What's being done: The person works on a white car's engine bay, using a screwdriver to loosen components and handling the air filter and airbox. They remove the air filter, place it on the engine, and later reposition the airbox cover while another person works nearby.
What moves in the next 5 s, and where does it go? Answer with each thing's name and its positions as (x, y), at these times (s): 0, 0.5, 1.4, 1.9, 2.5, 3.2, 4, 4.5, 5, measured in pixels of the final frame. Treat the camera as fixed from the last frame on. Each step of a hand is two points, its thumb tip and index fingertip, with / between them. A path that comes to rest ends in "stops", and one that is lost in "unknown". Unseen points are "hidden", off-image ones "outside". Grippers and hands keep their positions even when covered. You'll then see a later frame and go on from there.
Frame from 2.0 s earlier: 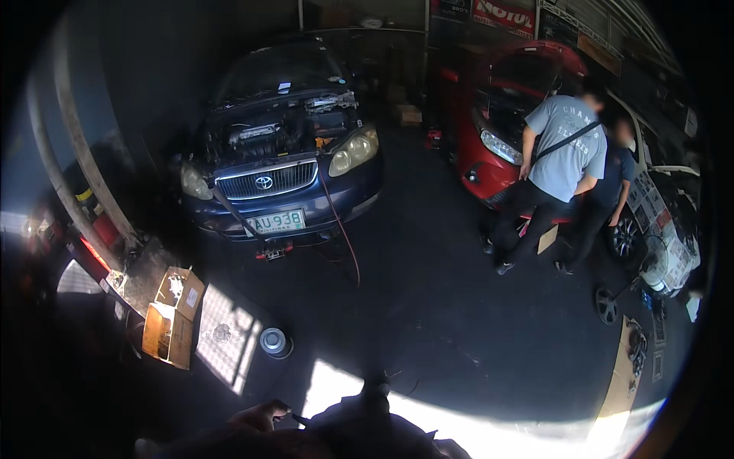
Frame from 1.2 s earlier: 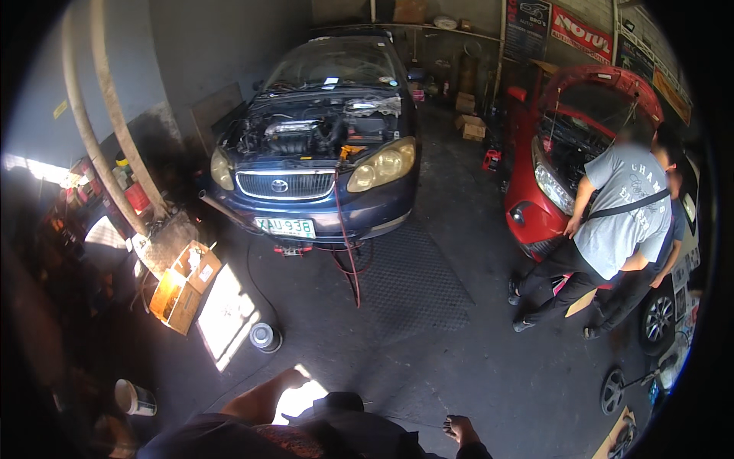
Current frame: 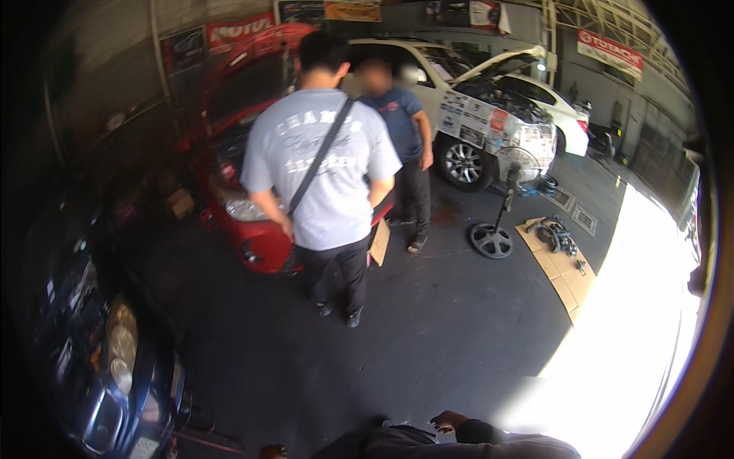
left hand: (283, 440)/(288, 438) (322, 376)/(320, 378) (387, 308)/(387, 312) (424, 295)/(425, 301) (426, 351)/(426, 352) (409, 375)/(411, 374) (353, 433)/(358, 433) (229, 421)/(233, 421) (193, 347)/(196, 349)
right hand: (432, 420)/(428, 422) (435, 379)/(429, 376) (497, 292)/(496, 295) (496, 247)/(494, 250) (468, 255)/(470, 259) (414, 290)/(420, 288) (312, 335)/(313, 341) (273, 308)/(277, 311) (236, 277)/(237, 280)

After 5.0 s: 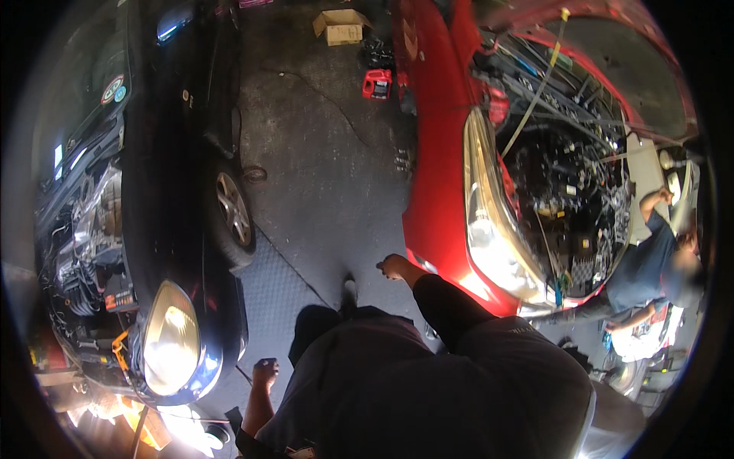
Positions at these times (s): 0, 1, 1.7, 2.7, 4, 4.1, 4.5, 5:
left hand: (274, 360)/(277, 363) (232, 112)/(231, 114) (245, 84)/(245, 87) (250, 9)/(246, 13) outside outside outside (353, 9)/(353, 11)
right hand: (383, 275)/(380, 272) (343, 135)/(345, 143) (329, 45)/(325, 45) (341, 12)/(340, 15) (310, 18)/(311, 20) (307, 26)/(308, 28) (300, 32)/(303, 35) (275, 45)/(270, 49)

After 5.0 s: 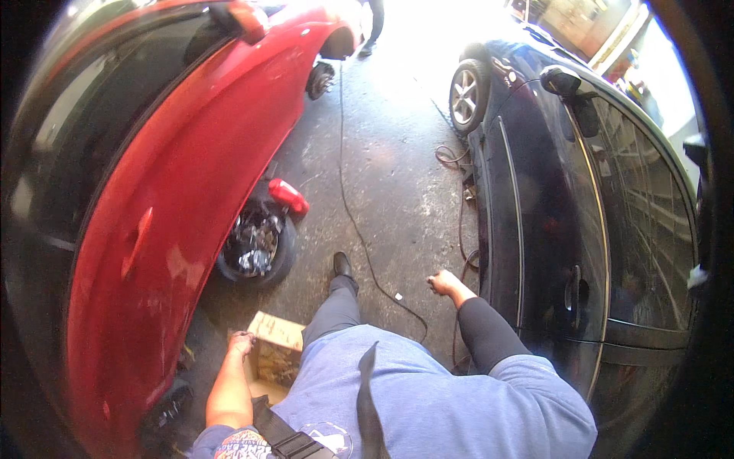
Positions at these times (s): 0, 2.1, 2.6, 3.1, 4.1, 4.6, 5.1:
left hand: (255, 334)/(256, 335) (370, 56)/(368, 61) (389, 36)/(388, 42) (394, 19)/(391, 26) (376, 2)/(376, 6) outside outside
right hand: (427, 284)/(434, 285) (447, 57)/(446, 59) (430, 16)/(433, 21) (451, 35)/(451, 38) outside outside outside

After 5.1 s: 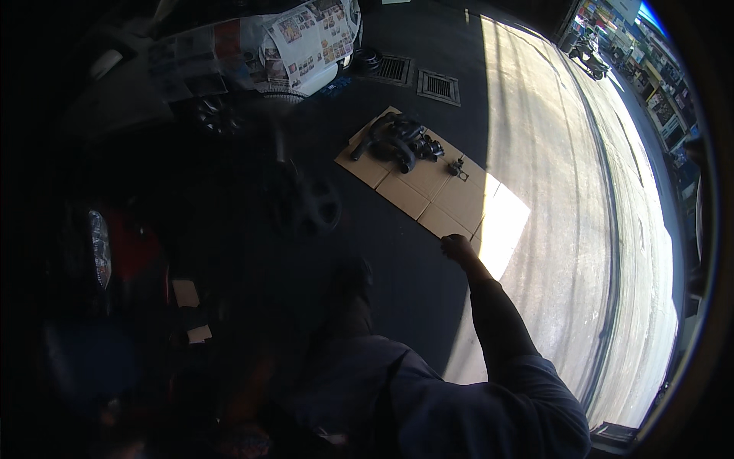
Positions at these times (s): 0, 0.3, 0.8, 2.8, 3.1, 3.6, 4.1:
left hand: (277, 355)/(277, 352) (299, 265)/(300, 263) (364, 75)/(362, 82) outside outside outside outside
right hand: (442, 239)/(442, 244) (444, 260)/(442, 267) (442, 163)/(440, 166) outside outside outside outside

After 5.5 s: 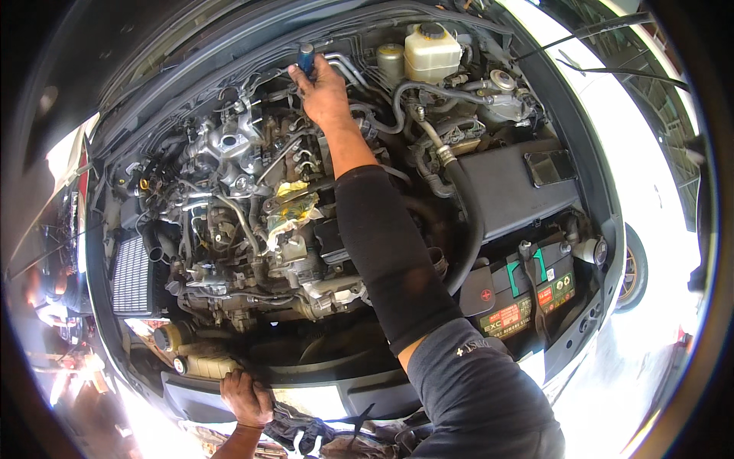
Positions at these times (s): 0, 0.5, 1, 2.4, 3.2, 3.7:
blue-handled screwdriver: (306, 62) (287, 67) (290, 92) (295, 93) (312, 65) (301, 92)
right hand: (291, 67)/(306, 64) (273, 77)/(288, 73) (278, 101)/(293, 91) (283, 100)/(296, 93) (297, 72)/(310, 68) (291, 100)/(304, 93)

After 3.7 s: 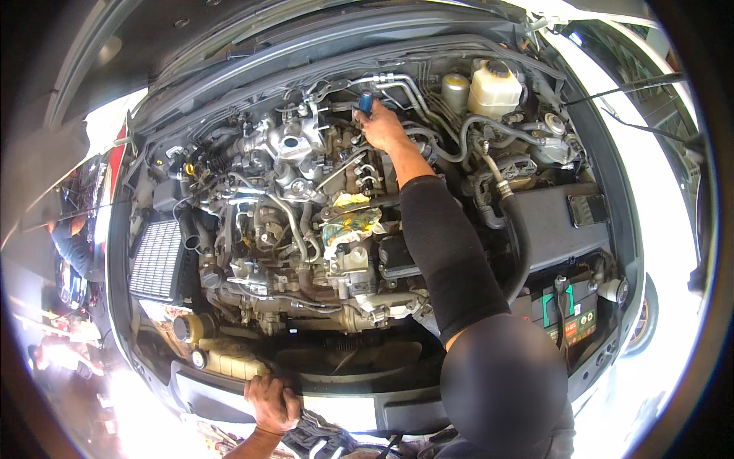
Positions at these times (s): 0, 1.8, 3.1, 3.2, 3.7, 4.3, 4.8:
right hand: (356, 113)/(368, 108) (357, 129)/(366, 116) (356, 120)/(367, 108) (357, 119)/(368, 109) (352, 124)/(359, 110) (357, 123)/(366, 114) (356, 115)/(366, 107)

